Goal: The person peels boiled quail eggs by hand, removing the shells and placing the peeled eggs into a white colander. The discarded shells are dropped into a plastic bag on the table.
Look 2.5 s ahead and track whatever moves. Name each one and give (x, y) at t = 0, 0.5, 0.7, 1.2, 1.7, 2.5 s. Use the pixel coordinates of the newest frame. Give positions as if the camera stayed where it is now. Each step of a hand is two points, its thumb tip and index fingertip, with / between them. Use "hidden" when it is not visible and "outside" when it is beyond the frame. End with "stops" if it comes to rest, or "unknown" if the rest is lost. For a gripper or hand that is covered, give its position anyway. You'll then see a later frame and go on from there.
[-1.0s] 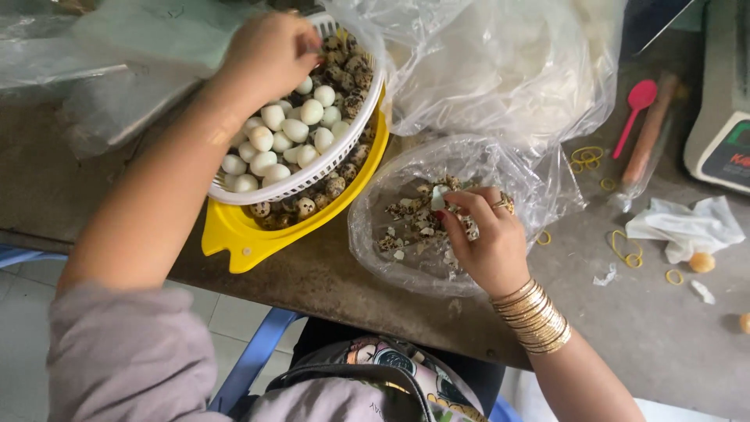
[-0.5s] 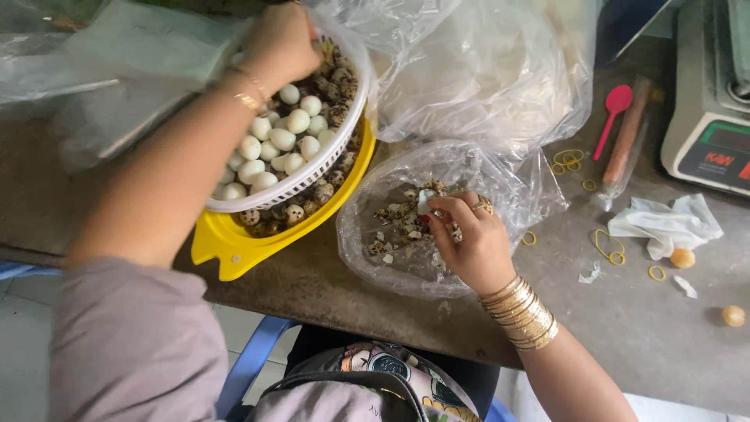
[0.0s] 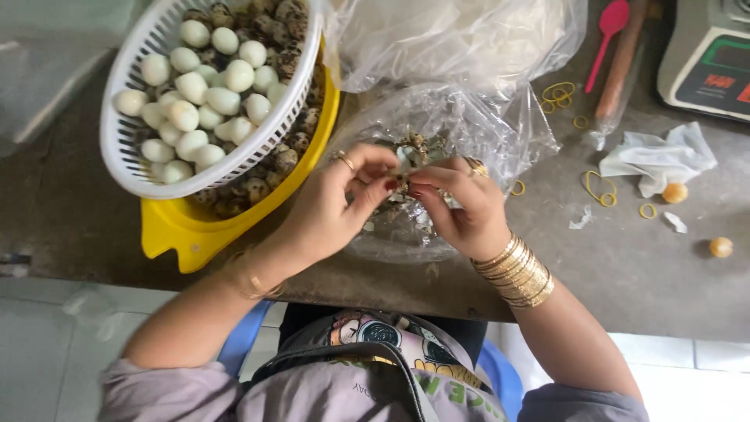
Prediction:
left hand: (394, 180)/(399, 162) (402, 194)/(399, 168) (403, 195)/(403, 171) (386, 181)/(383, 159) (386, 192)/(380, 176) (408, 182)/(401, 161)
right hand: (416, 187)/(407, 179) (411, 182)/(406, 174) (416, 175)/(415, 175) (411, 167)/(418, 169) (406, 179)/(392, 174) (416, 170)/(411, 160)

